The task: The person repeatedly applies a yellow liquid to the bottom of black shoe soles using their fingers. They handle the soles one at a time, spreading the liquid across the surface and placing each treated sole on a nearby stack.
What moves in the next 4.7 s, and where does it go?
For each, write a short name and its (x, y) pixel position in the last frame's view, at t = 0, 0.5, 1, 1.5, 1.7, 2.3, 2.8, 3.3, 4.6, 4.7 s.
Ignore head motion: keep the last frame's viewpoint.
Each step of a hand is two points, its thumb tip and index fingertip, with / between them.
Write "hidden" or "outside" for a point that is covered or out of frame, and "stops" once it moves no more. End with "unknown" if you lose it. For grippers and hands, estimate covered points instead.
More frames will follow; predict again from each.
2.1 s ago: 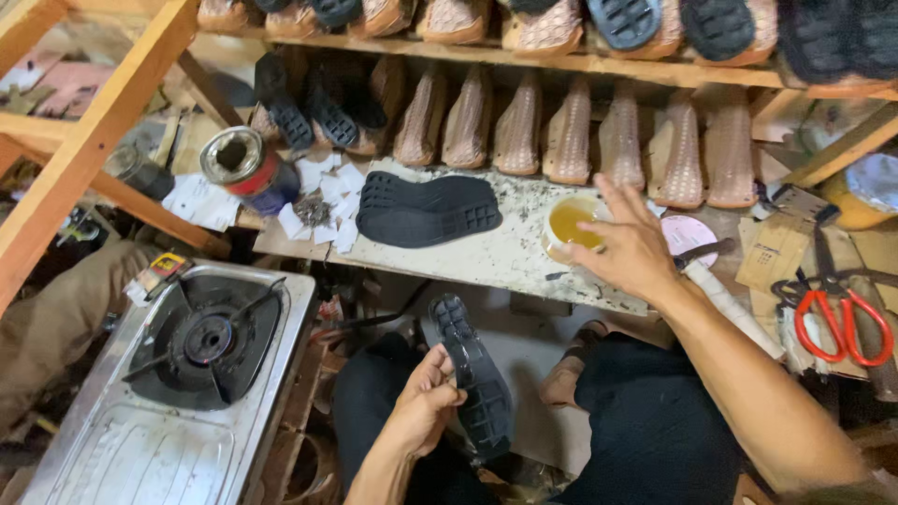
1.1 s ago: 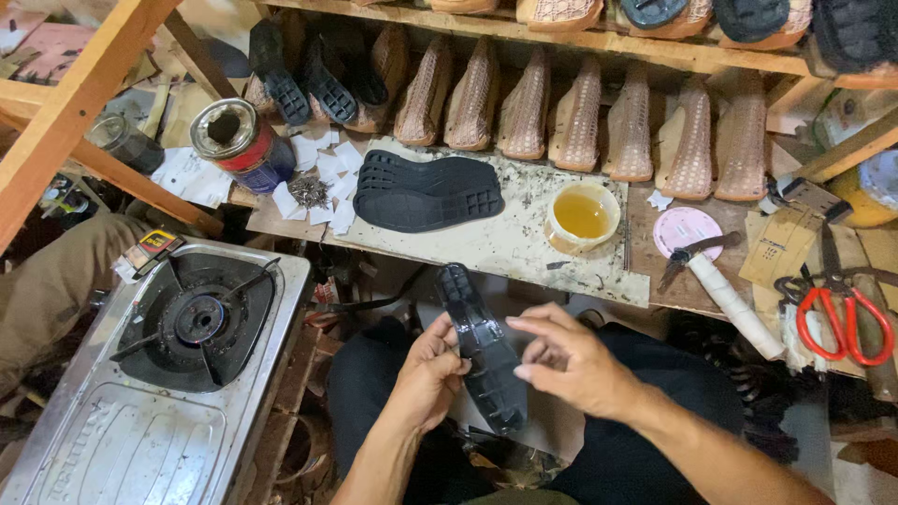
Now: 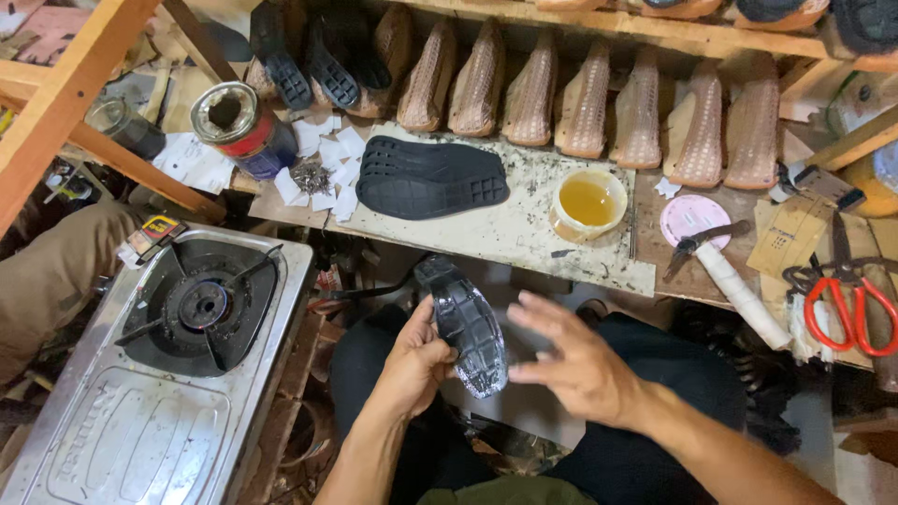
black rubber shoe sole: (464, 325) (473, 333) (475, 328) (500, 362) (499, 388) (491, 192) (404, 45) (413, 67) stops
black rubber shoe sole: (432, 192) (432, 192) (432, 192) (432, 192) (432, 192) (432, 192) (432, 192) (428, 193) (443, 351) (429, 360)
left hand: (451, 352)/(461, 293) (462, 363)/(473, 301) (463, 353)/(474, 289) (467, 396)/(508, 341) (456, 414)/(506, 374) (380, 332)/(351, 295) (382, 320)/(366, 284) (382, 330)/(374, 301) (434, 343)/(440, 324) (424, 334)/(433, 321)
right hand: (541, 366)/(510, 376) (513, 387)/(499, 364) (512, 392)/(491, 352) (560, 335)/(498, 291) (568, 343)/(491, 309) (491, 219)/(497, 135) (373, 57)/outside (406, 195)/(391, 152) (527, 274)/(534, 243) (549, 228)/(570, 185)

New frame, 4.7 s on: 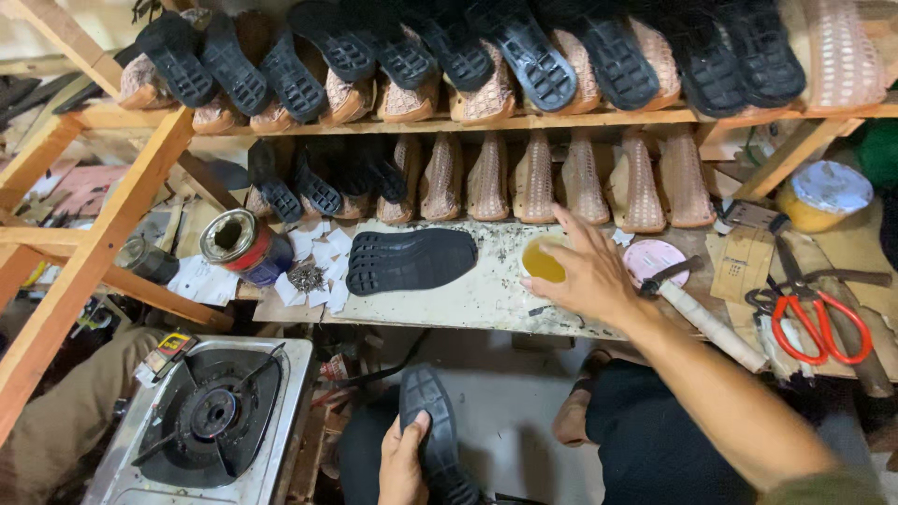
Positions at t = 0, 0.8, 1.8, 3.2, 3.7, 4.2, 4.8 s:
black rubber shoe sole: (438, 438) (470, 436) (483, 419) (458, 410) (466, 404) (475, 400) (450, 361)
left hand: (427, 411)/(435, 396) (459, 411)/(473, 384) (474, 436)/(483, 401) (454, 426)/(460, 400) (459, 425)/(463, 379) (469, 425)/(475, 375) (480, 413)/(456, 362)
right hand: (522, 290)/(534, 249) (514, 423)/(479, 401) (515, 419)/(493, 389) (525, 288)/(531, 240) (527, 447)/(492, 417) (527, 412)/(502, 424) (507, 416)/(509, 353)

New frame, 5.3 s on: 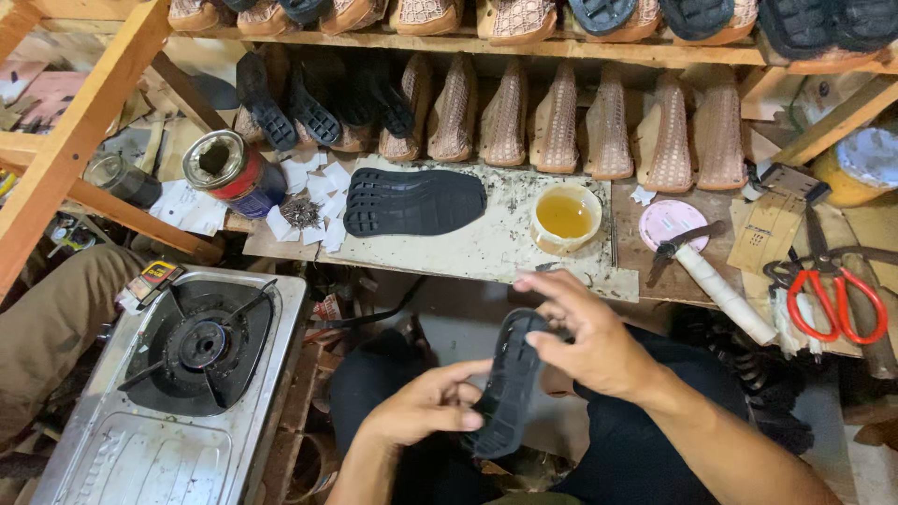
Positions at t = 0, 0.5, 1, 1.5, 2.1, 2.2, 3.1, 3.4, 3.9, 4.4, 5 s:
black rubber shoe sole: (508, 383) (480, 383) (485, 374) (498, 384) (498, 377) (490, 380) (459, 373) (477, 364) (468, 358) (479, 361) (447, 322)
left hand: (476, 422)/(502, 367) (468, 395)/(478, 348) (470, 380)/(483, 326) (482, 406)/(506, 350) (484, 393)/(500, 331) (477, 391)/(491, 328) (446, 386)/(455, 333) (464, 380)/(474, 320) (457, 370)/(466, 312) (468, 387)/(474, 324) (453, 357)/(442, 296)
right hand: (529, 341)/(512, 276) (535, 249)/(550, 211) (524, 358)/(498, 328) (548, 321)/(505, 303) (536, 338)/(490, 325) (527, 347)/(488, 352) (552, 243)/(566, 230) (527, 369)/(497, 351) (524, 382)/(503, 371) (528, 360)/(492, 345) (522, 374)/(486, 373)

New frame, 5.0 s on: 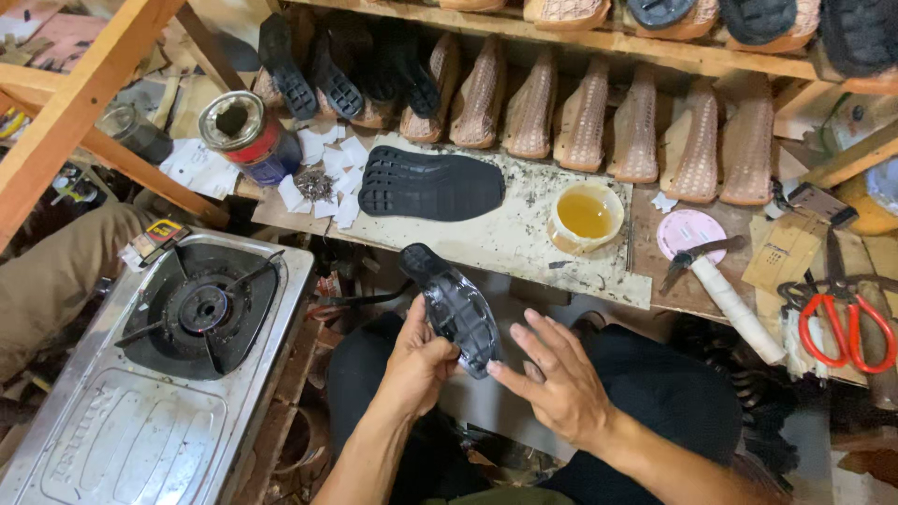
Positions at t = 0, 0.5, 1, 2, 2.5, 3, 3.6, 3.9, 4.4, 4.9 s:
black rubber shoe sole: (453, 310) (470, 330) (493, 361) (483, 410) (512, 156) (463, 84) (460, 97) stops
black rubber shoe sole: (431, 187) (431, 187) (431, 187) (431, 187) (431, 187) (431, 187) (432, 195) (411, 299) (505, 360) (425, 353)
left hand: (456, 346)/(450, 284) (463, 358)/(464, 295) (471, 387)/(488, 318) (430, 445)/(492, 393) (392, 353)/(365, 312) (393, 355)/(379, 320) (396, 353)/(381, 317) (431, 349)/(392, 305) (480, 391)/(477, 389) (431, 358)/(438, 346)
right hand: (523, 370)/(489, 365) (526, 372)/(488, 366) (534, 342)/(489, 332) (548, 371)/(478, 329) (512, 183)/(549, 93) (437, 116)/(475, 20) (446, 214)/(417, 172) (470, 313)/(419, 288) (515, 337)/(499, 287) (553, 258)/(570, 223)

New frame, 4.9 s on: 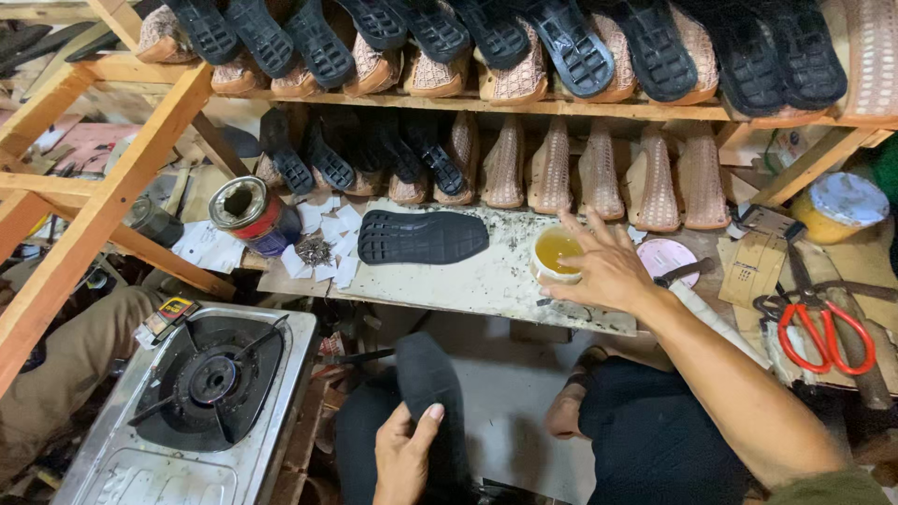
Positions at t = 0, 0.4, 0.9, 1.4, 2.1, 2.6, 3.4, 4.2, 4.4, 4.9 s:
black rubber shoe sole: (431, 404) (450, 413) (480, 430) (465, 403) (468, 404) (472, 411) (457, 400) (461, 367) (451, 354) (449, 373)
left hand: (437, 407)/(442, 395) (446, 400)/(458, 385) (478, 420)/(494, 391) (453, 378)/(459, 356) (465, 405)/(475, 379) (469, 414)/(482, 386) (458, 418)/(469, 379) (460, 386)/(463, 346) (455, 375)/(450, 338) (444, 420)/(454, 387)
right hand: (541, 296)/(553, 262) (540, 320)/(542, 324) (535, 365)/(496, 356) (519, 418)/(498, 391) (520, 400)/(483, 392) (526, 393)/(482, 383) (555, 301)/(566, 290) (530, 411)/(499, 399) (522, 410)/(490, 394) (531, 394)/(528, 320)

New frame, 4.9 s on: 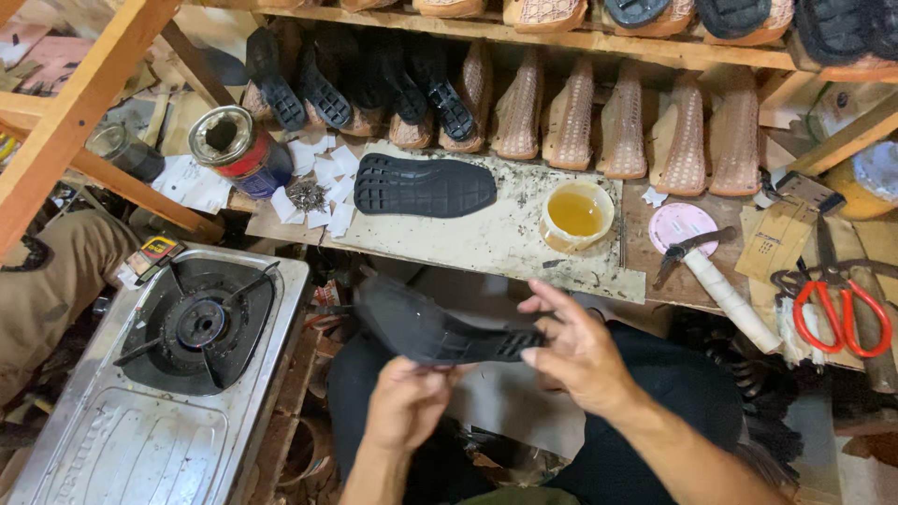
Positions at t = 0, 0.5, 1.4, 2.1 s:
black rubber shoe sole: (446, 331) (500, 359) (490, 355) (497, 362)
left hand: (438, 378)/(450, 345) (499, 392)/(503, 355) (476, 372)/(487, 329) (490, 384)/(502, 343)
right hand: (529, 356)/(532, 281) (519, 308)/(509, 267) (522, 357)/(482, 340) (546, 321)/(511, 301)

